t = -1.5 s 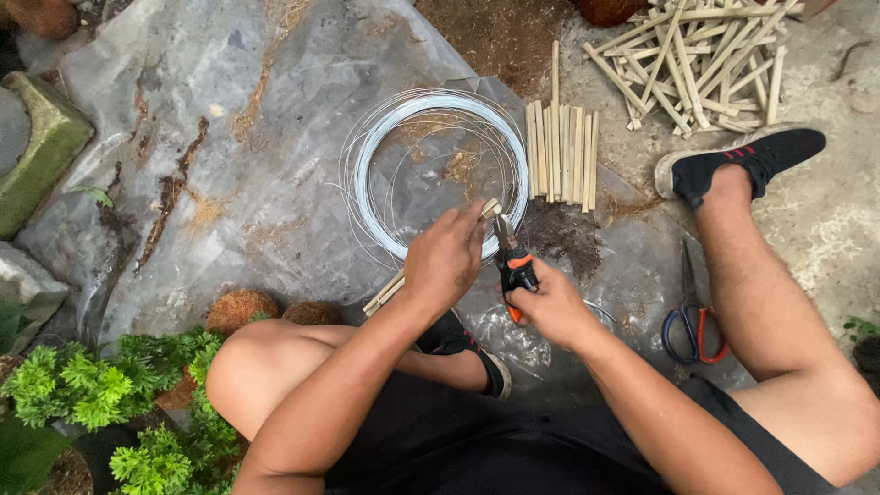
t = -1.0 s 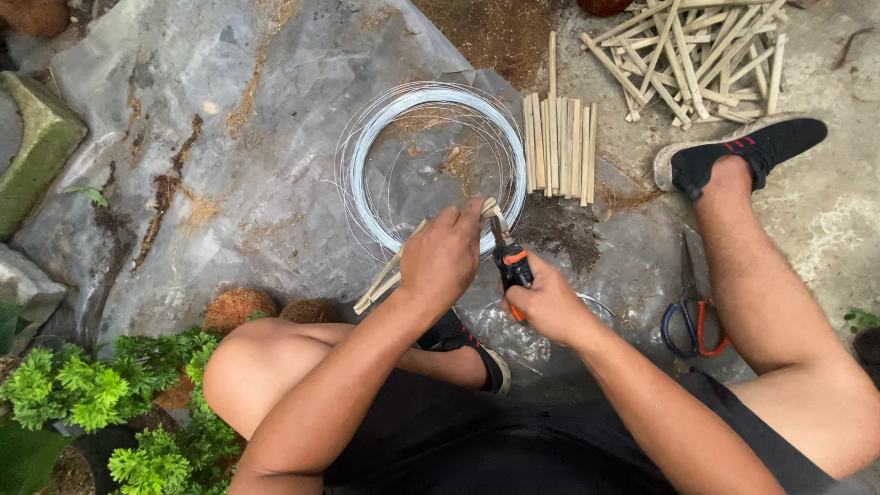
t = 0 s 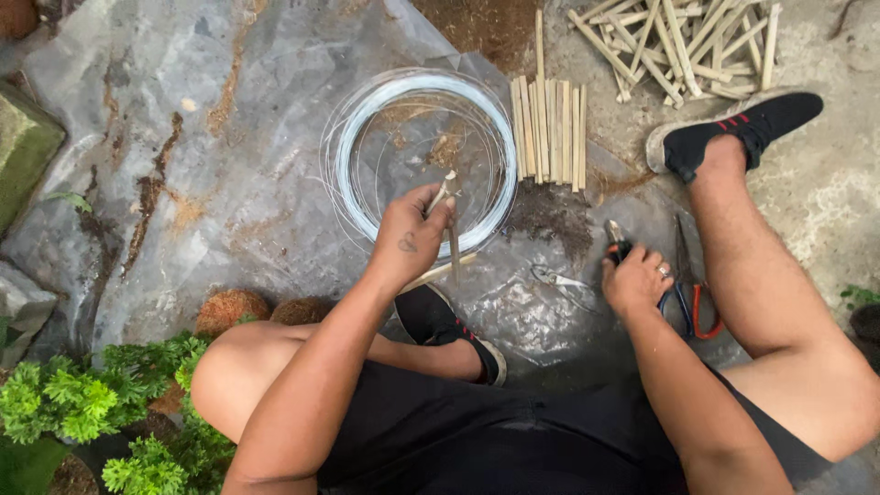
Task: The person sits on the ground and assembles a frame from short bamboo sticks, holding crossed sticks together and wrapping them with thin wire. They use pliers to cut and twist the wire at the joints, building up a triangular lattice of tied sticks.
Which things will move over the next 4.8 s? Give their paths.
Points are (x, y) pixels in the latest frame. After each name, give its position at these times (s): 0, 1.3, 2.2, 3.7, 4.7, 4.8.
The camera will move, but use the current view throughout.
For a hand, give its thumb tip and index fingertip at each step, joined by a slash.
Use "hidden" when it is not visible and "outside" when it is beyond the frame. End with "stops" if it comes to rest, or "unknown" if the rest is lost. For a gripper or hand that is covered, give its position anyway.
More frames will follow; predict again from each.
triangular bamboo stick frame: (443, 237) (406, 252) stops
gray metal pliers: (561, 283) (504, 233) (504, 232) (506, 233) (512, 253) (512, 245)
left hand: (451, 199)/(453, 199) (457, 220)/(460, 202) (456, 226)/(462, 195) (464, 218)/(453, 217) (462, 218)/(456, 214) (461, 218)/(458, 211)
right hand: (597, 255)/(637, 234) (531, 266)/(525, 205) (532, 266)/(520, 207) (532, 264)/(539, 246) (506, 275)/(496, 266) (523, 276)/(525, 237)

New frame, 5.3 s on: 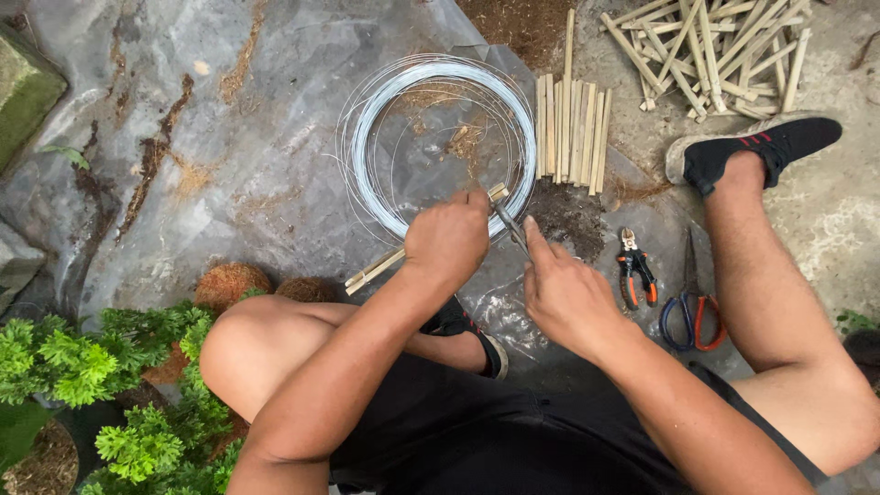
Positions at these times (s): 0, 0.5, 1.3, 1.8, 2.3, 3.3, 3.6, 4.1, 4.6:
gray metal pliers: (518, 234) (537, 257) (521, 229) (522, 233) (521, 232) (523, 233) (522, 235) (534, 257) (534, 265)
left hand: (472, 218)/(471, 209) (479, 218)/(488, 196) (482, 221)/(473, 218) (476, 219)/(475, 211) (478, 220)/(472, 215) (474, 228)/(475, 217) (475, 225)/(473, 215) (485, 224)/(481, 215) (485, 225)/(480, 216)
right hand: (530, 271)/(535, 218) (536, 266)/(510, 262) (543, 275)/(540, 212) (536, 266)/(534, 218) (546, 270)/(536, 217) (549, 278)/(538, 212) (550, 274)/(538, 216) (536, 274)/(513, 258) (532, 267)/(498, 253)

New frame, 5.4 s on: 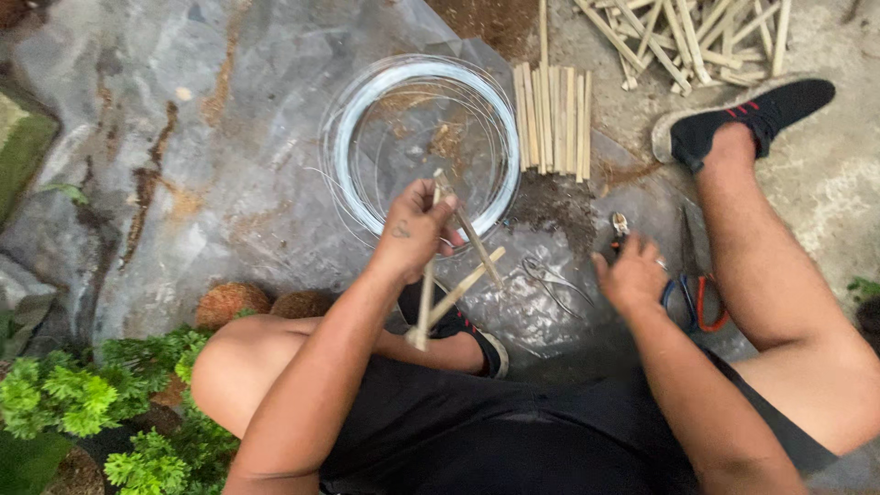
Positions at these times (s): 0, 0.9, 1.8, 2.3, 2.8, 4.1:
triangular bamboo stick frame: (452, 267) (462, 254) (479, 256) (482, 267) (447, 270) (468, 350)
orange and black cutting pliers: (624, 242) (499, 241) (503, 238) (504, 244) (533, 227) (563, 282)
left hand: (454, 197)/(454, 195) (474, 201)/(474, 184) (481, 202)/(485, 190) (488, 213)/(490, 203) (463, 201)/(471, 200) (505, 294)/(511, 294)
right hand: (585, 248)/(631, 222) (498, 268)/(494, 250) (499, 261)/(493, 249) (496, 271)/(492, 271) (526, 265)/(529, 230) (568, 304)/(580, 258)

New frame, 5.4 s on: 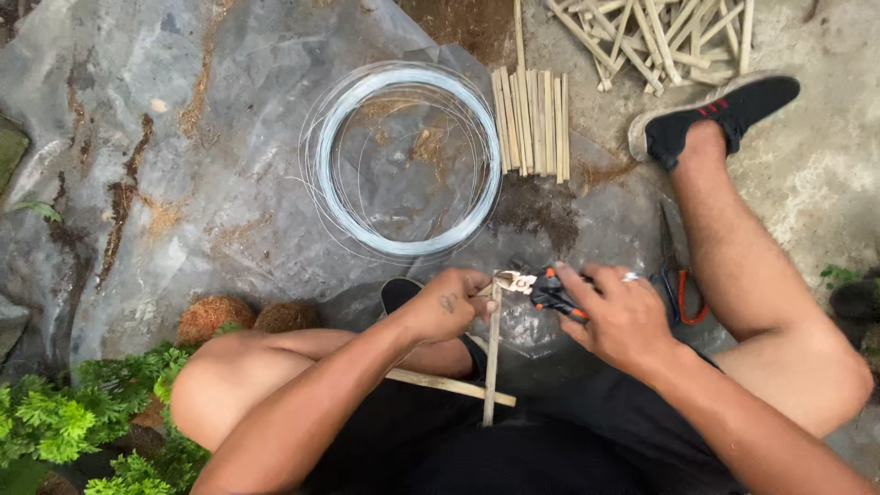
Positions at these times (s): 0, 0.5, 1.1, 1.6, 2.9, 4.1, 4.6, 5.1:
triangular bamboo stick frame: (457, 352) (458, 351) (458, 350) (460, 346) (461, 288) (436, 229) (410, 230) (416, 243)
orange and black cutting pliers: (546, 292) (556, 293) (562, 303) (563, 293) (610, 242) (608, 249) stops
left hand: (495, 302)/(498, 304) (496, 306)/(505, 302) (499, 304)/(498, 308) (495, 301)/(502, 298) (433, 203)/(453, 213) (385, 173)/(349, 156) (473, 220)/(481, 230) (468, 221)/(480, 232)
right hand: (566, 318)/(564, 264) (564, 317)/(570, 259) (566, 327)/(574, 274) (564, 314)/(578, 263) (592, 253)/(624, 235) (519, 230)/(512, 216) (500, 218)/(490, 203) (505, 230)/(494, 204)

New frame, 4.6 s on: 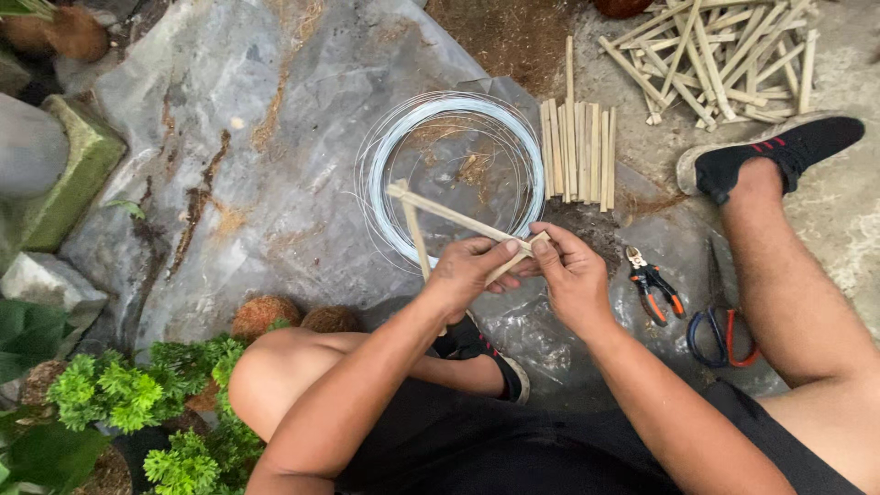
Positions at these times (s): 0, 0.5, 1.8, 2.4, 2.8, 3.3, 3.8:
triangular bamboo stick frame: (451, 247) (456, 261) (439, 269) (321, 229) (327, 224) (271, 224) (361, 235)
short piece of thin wire: hidden hidden hidden hidden (537, 239) (494, 193) (784, 208)
left hand: (514, 242)/(521, 253) (509, 242)/(520, 255) (508, 245)/(515, 245) (367, 177)/(378, 169) (378, 179)/(388, 172) (313, 165)/(322, 152) (421, 194)/(434, 186)
right hand: (540, 242)/(531, 228) (545, 255)/(535, 228) (525, 244)/(515, 224) (562, 223)/(560, 214) (520, 226)/(523, 226) (502, 179)/(498, 185) (857, 161)/(843, 154)

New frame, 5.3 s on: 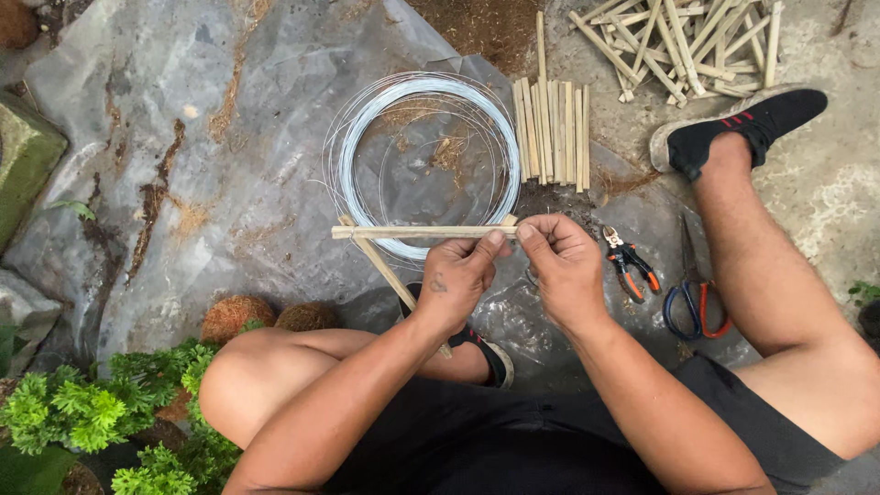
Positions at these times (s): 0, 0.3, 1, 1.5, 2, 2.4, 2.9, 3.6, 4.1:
triangular bamboo stick frame: (426, 264) (424, 263) (430, 262) (432, 262) (432, 264) (432, 264) (430, 256) (422, 249) (411, 243)
short piece of thin wire: (518, 234) (533, 228) (514, 239) (511, 239) (509, 244) (512, 246) (519, 252) (515, 248) (496, 237)
left hand: (498, 234)/(507, 251) (491, 226)/(504, 241) (495, 226)/(507, 232) (500, 233)/(510, 239) (501, 236)/(508, 251) (504, 237)/(507, 257) (505, 239)/(501, 267) (508, 254)/(504, 265) (487, 222)/(487, 243)
right hand: (525, 229)/(521, 229) (561, 220)/(553, 214) (527, 250)/(526, 240) (521, 247)/(518, 246) (521, 252)/(519, 248) (525, 253)/(527, 249) (534, 264)/(533, 260) (526, 234)/(530, 231) (507, 251)/(507, 253)

